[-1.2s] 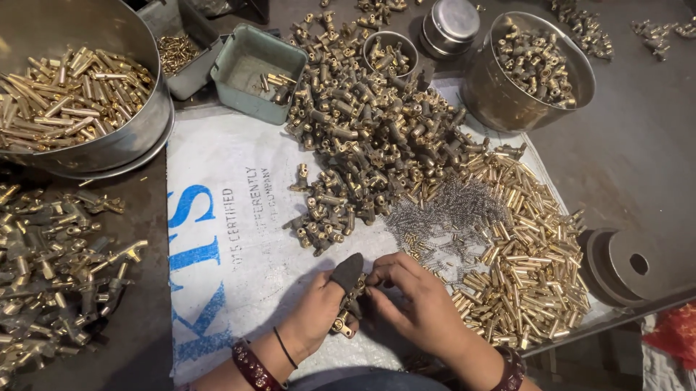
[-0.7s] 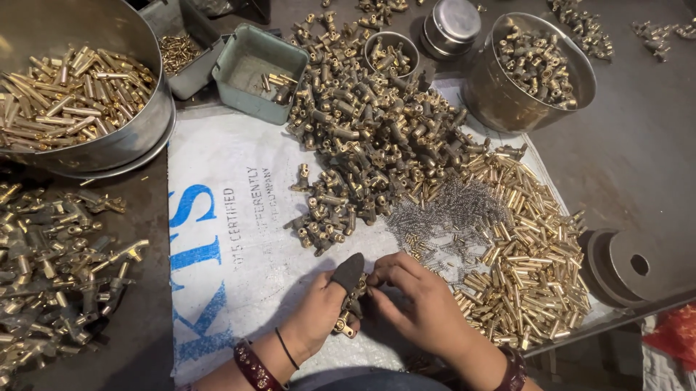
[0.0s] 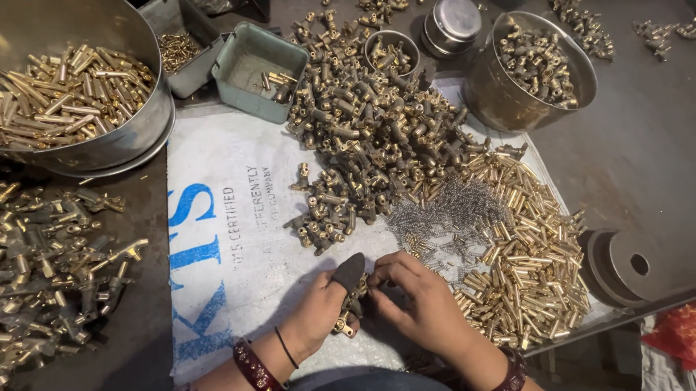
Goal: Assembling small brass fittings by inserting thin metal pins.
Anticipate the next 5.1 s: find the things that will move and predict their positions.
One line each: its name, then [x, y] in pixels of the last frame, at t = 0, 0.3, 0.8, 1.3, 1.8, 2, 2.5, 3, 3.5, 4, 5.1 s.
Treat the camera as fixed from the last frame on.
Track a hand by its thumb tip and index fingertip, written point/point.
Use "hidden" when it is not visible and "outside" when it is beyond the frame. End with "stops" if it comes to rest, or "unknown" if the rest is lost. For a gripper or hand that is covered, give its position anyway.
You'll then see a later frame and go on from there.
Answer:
bunch of brass fittings: [350, 306] [351, 307] [351, 307] [353, 306] [355, 305] [349, 303] [320, 277] [327, 294] [319, 285] [322, 288] [321, 294]
left hand: [352, 268]/[369, 285] [353, 267]/[368, 289] [353, 268]/[367, 291] [352, 264]/[372, 286] [355, 264]/[378, 284] [347, 256]/[368, 293] [303, 231]/[333, 260] [304, 246]/[343, 274] [303, 239]/[335, 266] [313, 249]/[332, 264] [317, 256]/[339, 278]
right hand: [376, 297]/[379, 282] [375, 297]/[379, 283] [377, 294]/[377, 281] [381, 285]/[381, 268] [397, 270]/[398, 255] [405, 264]/[405, 253] [410, 255]/[408, 243] [357, 247]/[361, 229] [355, 243]/[359, 236] [345, 286]/[349, 274] [342, 286]/[344, 274]

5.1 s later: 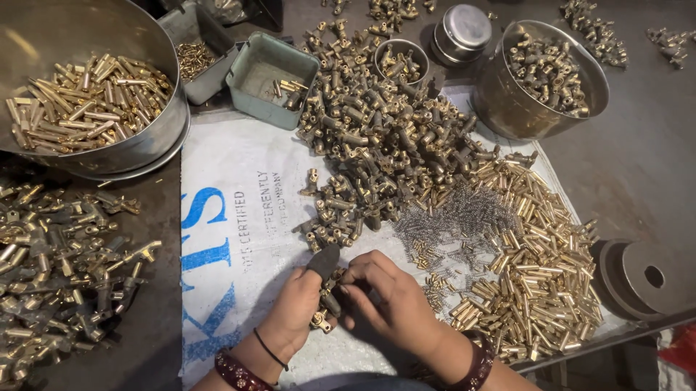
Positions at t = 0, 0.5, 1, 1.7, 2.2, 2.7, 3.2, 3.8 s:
left hand: [324, 262]/[345, 284] [324, 260]/[344, 279] [329, 262]/[347, 279] [333, 257]/[349, 278] [344, 259]/[354, 285] [178, 236]/[176, 216] [294, 218]/[271, 174] [322, 249]/[329, 222]
right hand: [349, 292]/[350, 281] [352, 291]/[354, 278] [350, 292]/[353, 280] [354, 291]/[355, 280] [354, 295]/[357, 284] [409, 283]/[410, 278] [396, 268]/[397, 260] [388, 265]/[390, 255]

